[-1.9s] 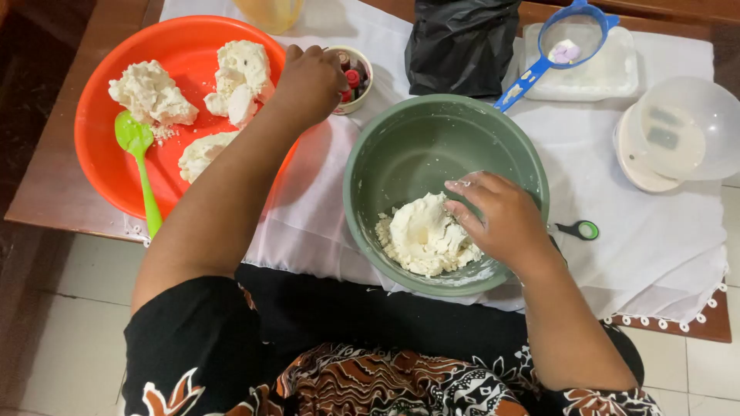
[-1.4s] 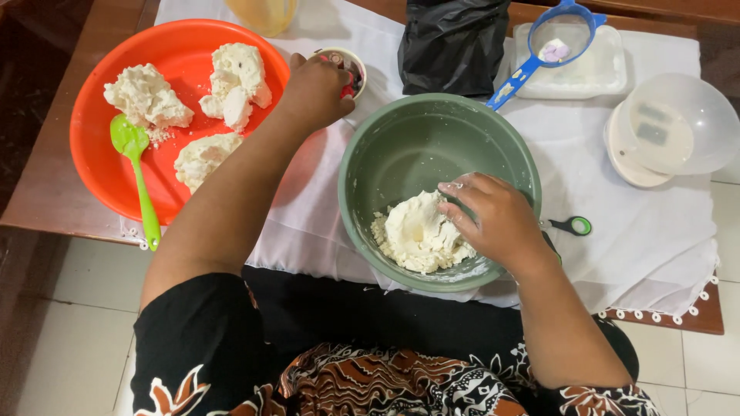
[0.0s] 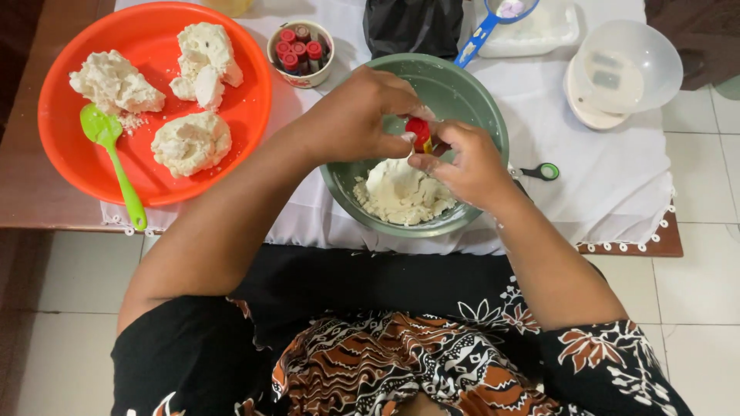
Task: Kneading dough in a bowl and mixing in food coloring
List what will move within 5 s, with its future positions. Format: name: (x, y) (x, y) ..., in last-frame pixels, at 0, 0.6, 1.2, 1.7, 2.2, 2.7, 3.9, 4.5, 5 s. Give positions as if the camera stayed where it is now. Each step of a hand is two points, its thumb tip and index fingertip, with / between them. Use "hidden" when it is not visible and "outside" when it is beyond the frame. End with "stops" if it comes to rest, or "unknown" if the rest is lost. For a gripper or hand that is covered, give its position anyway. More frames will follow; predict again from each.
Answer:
small food coloring bottle with yellow label: (423, 141) (434, 157) (430, 159) (432, 158) (424, 164) stops
red bottle cap: (416, 128) (424, 152) (419, 153) (412, 158) (400, 164) stops
left hand: (405, 148)/(427, 119) (431, 179)/(415, 155) (424, 180)/(412, 156) (403, 175)/(416, 160) (384, 176)/(401, 164) stops
right hand: (412, 165)/(423, 146) (429, 176)/(428, 145) (425, 177)/(425, 147) (437, 169)/(430, 142) (435, 170)/(420, 149) (425, 164)/(418, 158) stops

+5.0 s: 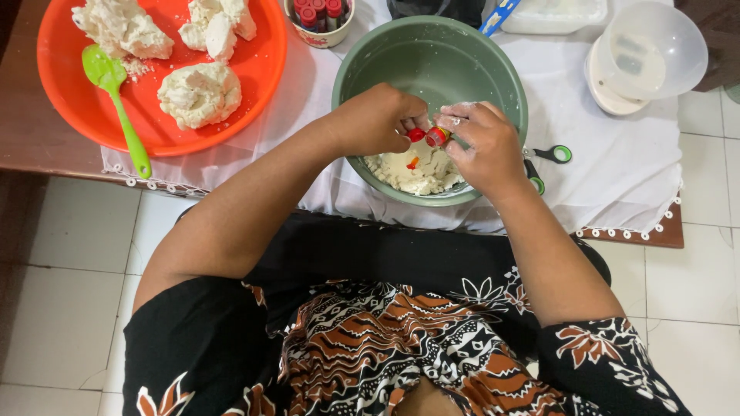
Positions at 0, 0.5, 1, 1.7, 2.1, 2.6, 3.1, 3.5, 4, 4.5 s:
small food coloring bottle with yellow label: (439, 136) (440, 137) (440, 136) (443, 129) (443, 116) (456, 120) (421, 56) hidden hidden hidden
red bottle cap: (415, 135) (415, 135) (415, 135) (419, 128) (429, 96) (451, 110) (411, 38) hidden hidden hidden
left hand: (403, 146)/(422, 129) (404, 146)/(421, 129) (403, 147)/(422, 130) (407, 142)/(423, 122) (421, 107)/(428, 98) (444, 120)/(432, 110) (413, 57)/(407, 39) outside (337, 10)/outside (358, 104)/(348, 78)
right hand: (442, 134)/(437, 126) (445, 134)/(437, 127) (445, 134)/(435, 126) (440, 139)/(441, 118) (434, 134)/(435, 109) (439, 133)/(448, 112) (447, 130)/(473, 63) (459, 113)/(470, 72) (462, 114)/(460, 92) (399, 150)/(401, 136)

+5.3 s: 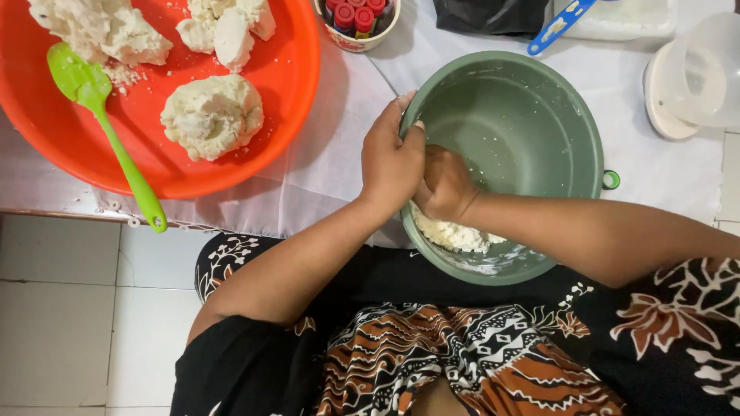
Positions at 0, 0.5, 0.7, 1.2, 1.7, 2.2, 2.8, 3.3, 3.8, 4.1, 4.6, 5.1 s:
crumbly white dough lump: (449, 228) (459, 218) (439, 212) (459, 223) (450, 221) (458, 224) (456, 215) (461, 212) (461, 190) (456, 210) (461, 223) (459, 229)
left hand: (418, 127)/(415, 90) (408, 134)/(409, 101) (407, 136)/(407, 100) (410, 149)/(398, 109) (414, 136)/(405, 97) (417, 146)/(414, 106) (412, 143)/(415, 101) (406, 146)/(406, 101) (407, 144)/(407, 103) (404, 145)/(400, 101) (417, 147)/(408, 101) (402, 142)/(410, 106)
right hand: (407, 174)/(412, 183) (442, 198)/(438, 171) (428, 232)/(416, 200) (404, 189)/(424, 186) (428, 198)/(418, 187) (410, 165)/(415, 166) (430, 208)/(422, 176) (418, 187)/(421, 173) (461, 147)/(461, 142) (437, 170)/(426, 150) (406, 187)/(427, 175) (428, 214)/(445, 212)

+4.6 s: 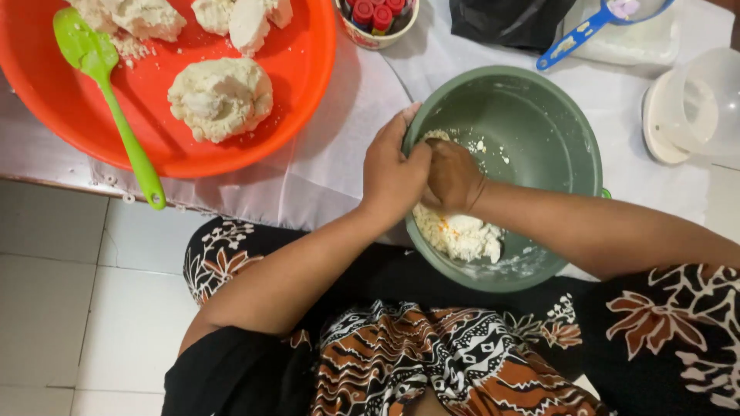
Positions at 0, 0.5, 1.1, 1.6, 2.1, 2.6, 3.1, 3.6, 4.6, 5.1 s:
green plastic mixing bowl: (502, 178) (500, 172) (505, 177) (503, 183) (501, 190) (497, 186) (496, 187) (501, 181) (495, 182) (512, 195)
crumbly white dough lump: (457, 229) (455, 236) (463, 234) (448, 217) (450, 237) (446, 230) (444, 241) (446, 210) (451, 223) (451, 223)
left hand: (424, 149)/(420, 104) (410, 143)/(422, 108) (426, 166)/(414, 127) (420, 140)/(427, 104) (427, 144)/(433, 110) (412, 143)/(422, 112) (418, 141)/(426, 109) (418, 146)/(420, 119) (420, 155)/(403, 117) (570, 209)/(509, 213)
right hand: (409, 188)/(429, 179) (428, 217)/(443, 216) (412, 204)/(434, 192) (433, 184)/(438, 156) (426, 173)/(419, 173) (437, 211)/(434, 212) (402, 199)/(423, 204) (440, 157)/(443, 151) (625, 106)/(499, 96) (719, 198)/(602, 70)

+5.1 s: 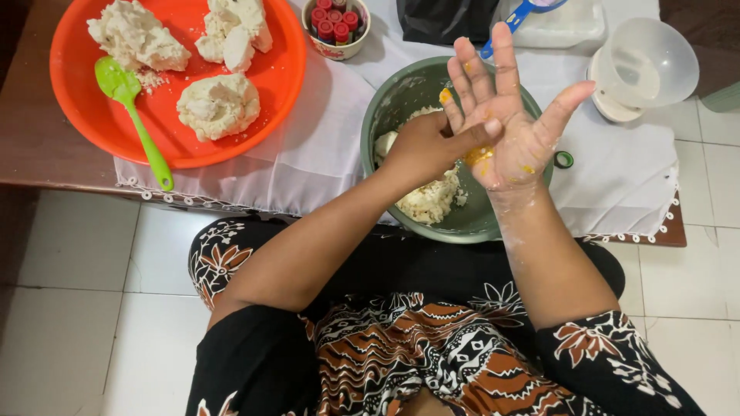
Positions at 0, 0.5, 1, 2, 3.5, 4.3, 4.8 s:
left hand: (488, 133)/(452, 156) (466, 164)/(466, 155) (484, 164)/(475, 157) (467, 191)/(467, 165) (467, 173)/(465, 159) (496, 161)/(476, 146) (484, 156)/(471, 149)
right hand: (593, 97)/(495, 30) (596, 86)/(494, 29) (591, 93)/(483, 37) (591, 91)/(480, 34) (621, 89)/(514, 26) (611, 92)/(514, 21) (601, 100)/(507, 30)

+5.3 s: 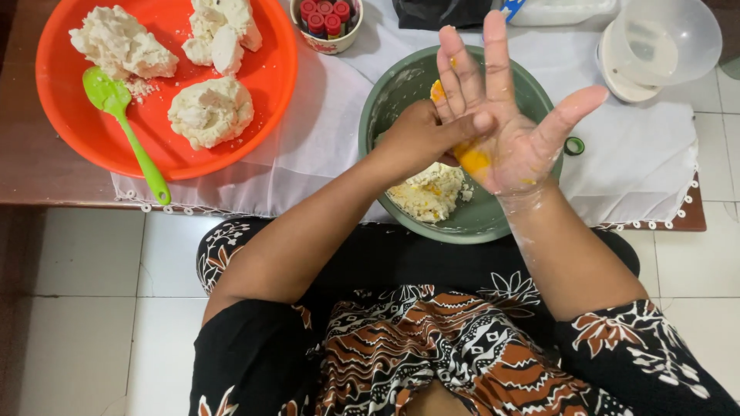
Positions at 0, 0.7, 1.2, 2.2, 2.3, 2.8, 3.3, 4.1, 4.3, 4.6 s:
left hand: (483, 122)/(470, 144) (444, 155)/(455, 135) (457, 154)/(456, 140) (444, 154)/(458, 141) (433, 125)/(454, 110) (463, 164)/(460, 155) (479, 200)/(452, 156) (417, 146)/(447, 142) (422, 146)/(440, 124) (448, 122)/(439, 123)
right hand: (603, 106)/(486, 20) (658, 86)/(541, 24) (647, 108)/(534, 37) (639, 83)/(522, 29) (646, 79)/(535, 25) (639, 86)/(520, 22) (606, 95)/(502, 40) (441, 116)/(455, 138) (464, 62)/(446, 100) (490, 60)/(506, 101)

